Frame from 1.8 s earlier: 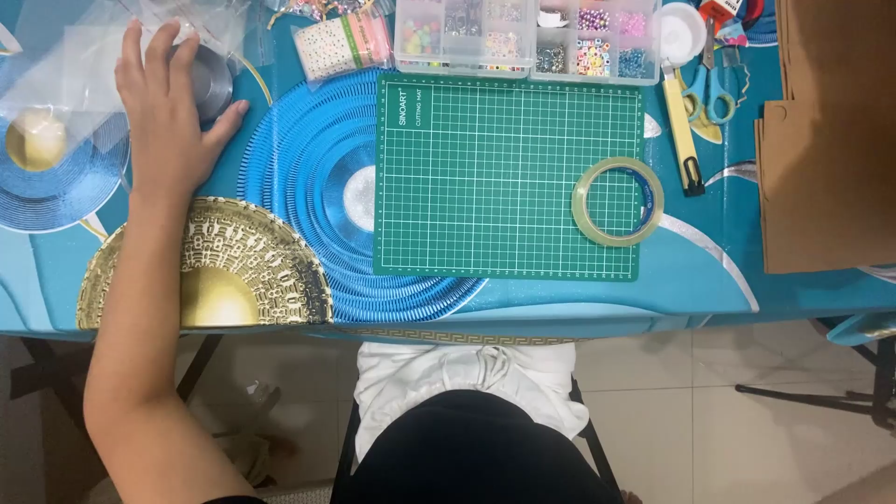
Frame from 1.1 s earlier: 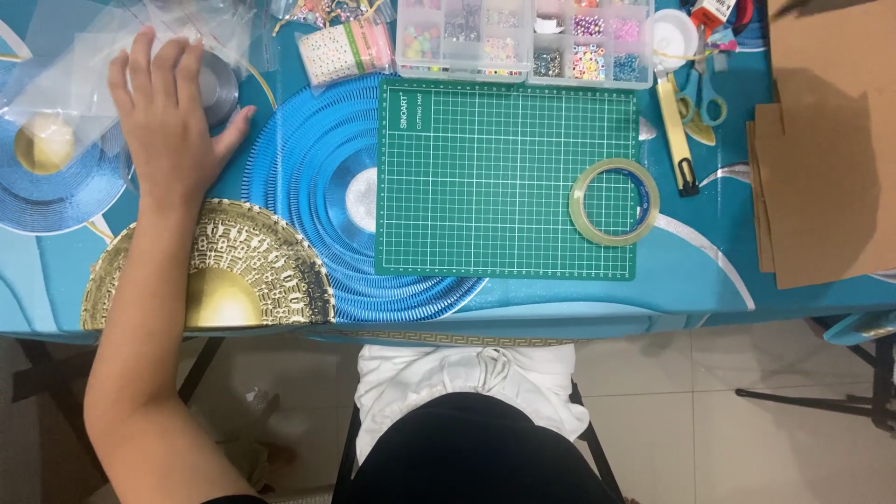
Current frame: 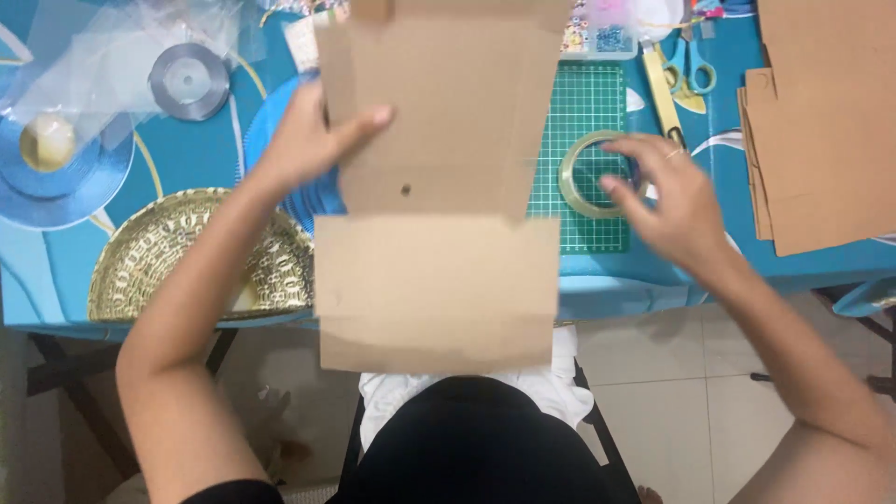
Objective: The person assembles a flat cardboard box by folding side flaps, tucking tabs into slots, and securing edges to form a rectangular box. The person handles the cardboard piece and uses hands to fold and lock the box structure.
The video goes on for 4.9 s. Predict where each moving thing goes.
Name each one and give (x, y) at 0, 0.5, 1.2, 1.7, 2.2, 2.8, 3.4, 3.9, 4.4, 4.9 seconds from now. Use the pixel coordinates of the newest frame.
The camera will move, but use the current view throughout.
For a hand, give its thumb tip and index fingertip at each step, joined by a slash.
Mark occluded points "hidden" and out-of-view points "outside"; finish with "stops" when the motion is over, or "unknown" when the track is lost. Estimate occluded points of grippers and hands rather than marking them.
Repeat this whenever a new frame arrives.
brown cardboard box blank: (441, 196) (444, 222) (470, 141) (474, 123) (479, 125) (484, 127) (486, 124) (487, 119) stops
clear tape roll: (603, 174) (652, 118) (662, 125) stops
yellow utility knife: (662, 98) (705, 95) (689, 86) stops
open clear bead organizer: (599, 28) (599, 28) (558, 4) hidden hidden hidden hidden outside stops
left hand: (389, 113)/(388, 90) (403, 136)/(401, 119) (412, 37)/(413, 25) (406, 13)/outside (424, 25)/outside (417, 64)/(412, 39) (419, 60)/(414, 35) (419, 60)/(413, 22) (410, 61)/(397, 22) (408, 68)/(389, 24)
right hand: (605, 178)/(599, 154) (619, 112)/(623, 77) (573, 27)/outside unknown

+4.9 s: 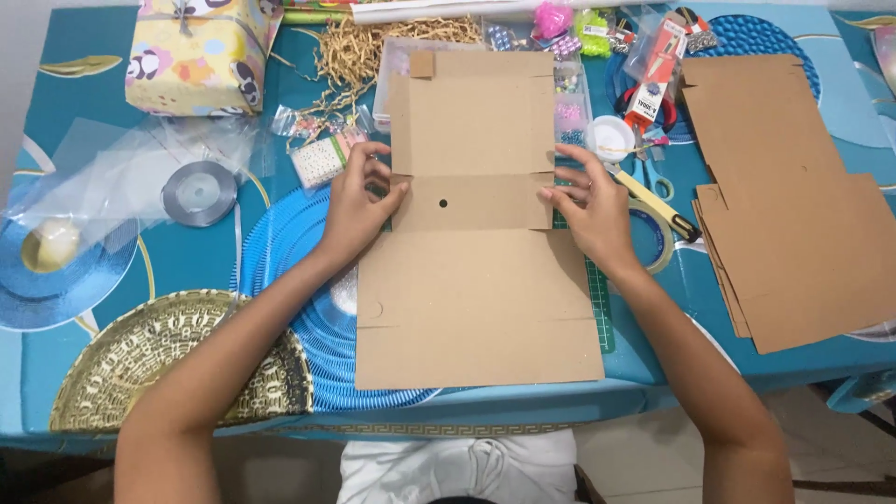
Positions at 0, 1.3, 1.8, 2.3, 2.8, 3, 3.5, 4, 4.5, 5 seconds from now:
brown cardboard box blank: (473, 224) (471, 225) (471, 231) (485, 223) (464, 205) (456, 206) (458, 207) (430, 213) (446, 228) (500, 216)
left hand: (400, 187)/(384, 154) (396, 180)/(380, 152) (340, 301)/(330, 314) (380, 319)/(361, 326) (381, 328)/(350, 282) (382, 317)/(346, 270) (393, 333)/(353, 288) (315, 288)/(287, 254) (469, 426)/(466, 332) (411, 302)/(430, 282)
right hand: (541, 191)/(557, 143) (545, 184)/(548, 154) (609, 329)/(606, 317) (569, 338)/(595, 300) (564, 296)/(596, 252) (559, 304)/(585, 253) (554, 325)/(586, 267) (560, 280)/(521, 259) (511, 293)/(498, 290) (500, 268)/(490, 263)

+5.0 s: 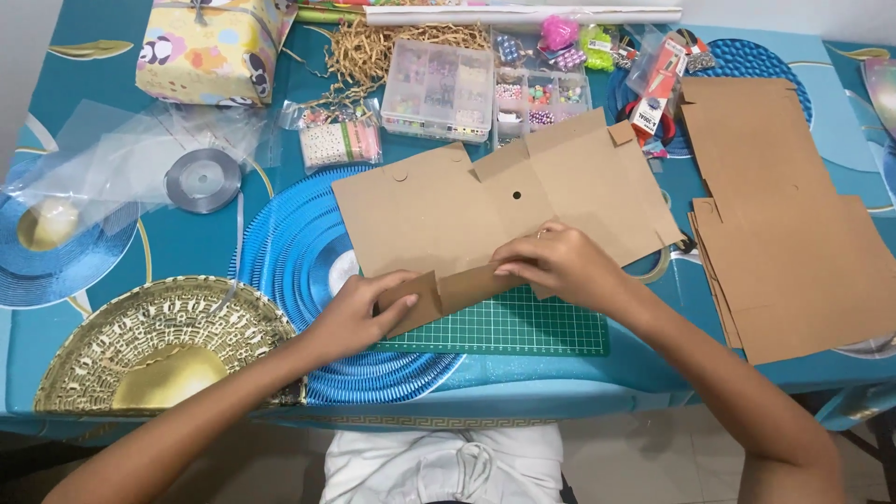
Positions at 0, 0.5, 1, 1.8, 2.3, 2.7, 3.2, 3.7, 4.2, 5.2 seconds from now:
brown cardboard box blank: (504, 217) (504, 218) (501, 218) (496, 224) (498, 222) (495, 224) (496, 222) (496, 221) (496, 224) (489, 252)
left hand: (412, 298)/(432, 279) (427, 299)/(434, 282) (397, 296)/(415, 293) (418, 305)/(433, 296) (416, 300)/(429, 285) (421, 302)/(432, 287) (420, 292)/(431, 284) (419, 292)/(431, 284) (421, 293)/(432, 285) (416, 309)/(427, 302)
right hand: (503, 267)/(493, 262) (463, 293)/(462, 289) (466, 303)/(464, 304) (489, 291)/(477, 276) (530, 302)/(513, 293) (507, 266)/(494, 264) (517, 275)/(504, 259) (522, 273)/(506, 263) (519, 278)/(506, 263) (498, 286)/(504, 280)

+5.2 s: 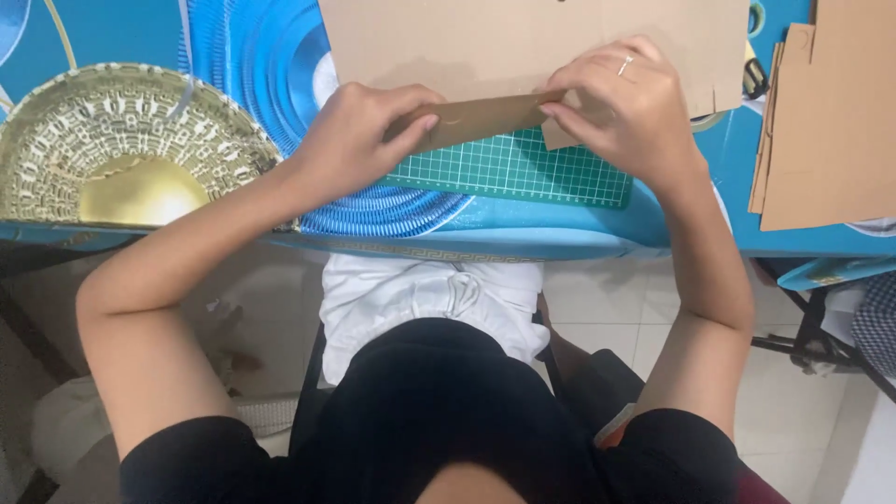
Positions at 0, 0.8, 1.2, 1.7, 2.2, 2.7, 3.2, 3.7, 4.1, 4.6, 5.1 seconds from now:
brown cardboard box blank: (532, 49) (549, 18) outside outside outside outside (559, 13) outside outside outside outside
left hand: (432, 119)/(445, 112) (435, 117)/(450, 103) (440, 108)/(455, 96) (439, 106)/(453, 94) (439, 104)/(450, 92) (438, 120)/(450, 92) (414, 191)/(430, 85) (422, 112)/(441, 80) (425, 81)/(452, 69) (463, 144)/(483, 86) (449, 108)/(468, 89)
right hand: (538, 98)/(549, 90) (545, 91)/(563, 98) (552, 88)/(555, 89) (554, 81)/(556, 79) (560, 79)/(558, 69) (559, 85)/(558, 82) (550, 87)/(545, 82) (483, 112)/(484, 106) (486, 115)/(477, 115) (493, 126)/(473, 111) (567, 128)/(577, 47)

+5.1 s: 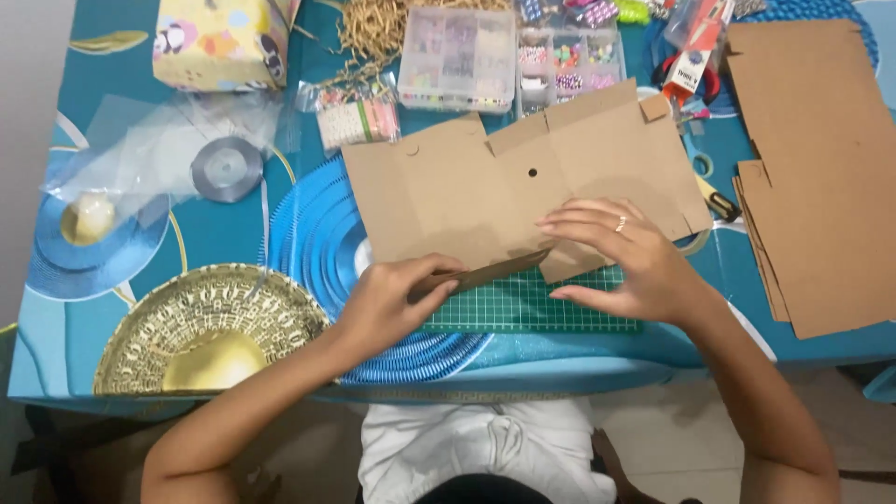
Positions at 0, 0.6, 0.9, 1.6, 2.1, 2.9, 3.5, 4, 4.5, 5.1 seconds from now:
brown cardboard box blank: (522, 196) (535, 197) (542, 190) (551, 181) (550, 194) (552, 201) (555, 199) (555, 199) (558, 197) (554, 207)
left hand: (451, 284)/(464, 268) (424, 330)/(443, 272) (453, 297)/(456, 292) (491, 292)/(511, 279) (492, 298)/(502, 283) (486, 307)/(505, 290) (489, 314)/(507, 295) (494, 303)/(489, 287) (494, 327)/(498, 280) (419, 259)/(428, 264)
right hand: (547, 288)/(536, 234) (519, 274)/(516, 278) (526, 277)/(523, 284) (512, 308)/(512, 306) (509, 299)/(509, 314) (501, 291)/(499, 307) (507, 299)/(515, 313) (506, 292)/(517, 274) (557, 302)/(549, 245) (604, 293)/(600, 305)

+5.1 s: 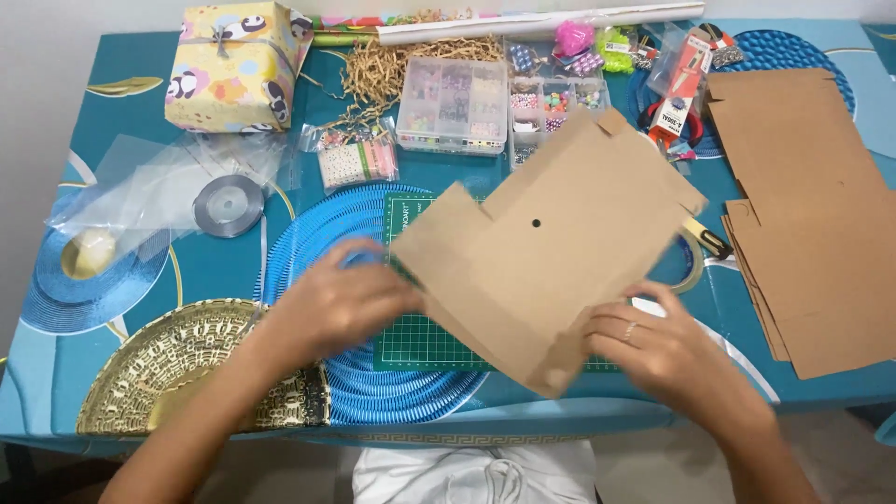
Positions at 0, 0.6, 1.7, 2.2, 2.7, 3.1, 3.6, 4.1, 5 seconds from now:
brown cardboard box blank: (543, 249) (524, 279) (413, 264) (415, 256) (413, 246) (415, 252) (414, 260) (406, 259) (401, 254)
left hand: (411, 299)/(420, 305) (438, 466)/(494, 370) (505, 390)/(522, 312) (503, 286)/(509, 281) (516, 281)/(525, 277) (503, 277)/(514, 270) (500, 351)/(511, 346) (504, 303)/(521, 296) (507, 285)/(532, 273)
right hand: (595, 335)/(592, 347) (529, 397)/(535, 407) (569, 299)/(557, 304) (557, 303)/(551, 297) (541, 286)/(540, 275) (571, 292)/(569, 286) (580, 266)/(575, 267) (529, 314)/(531, 302) (530, 309)/(538, 320)

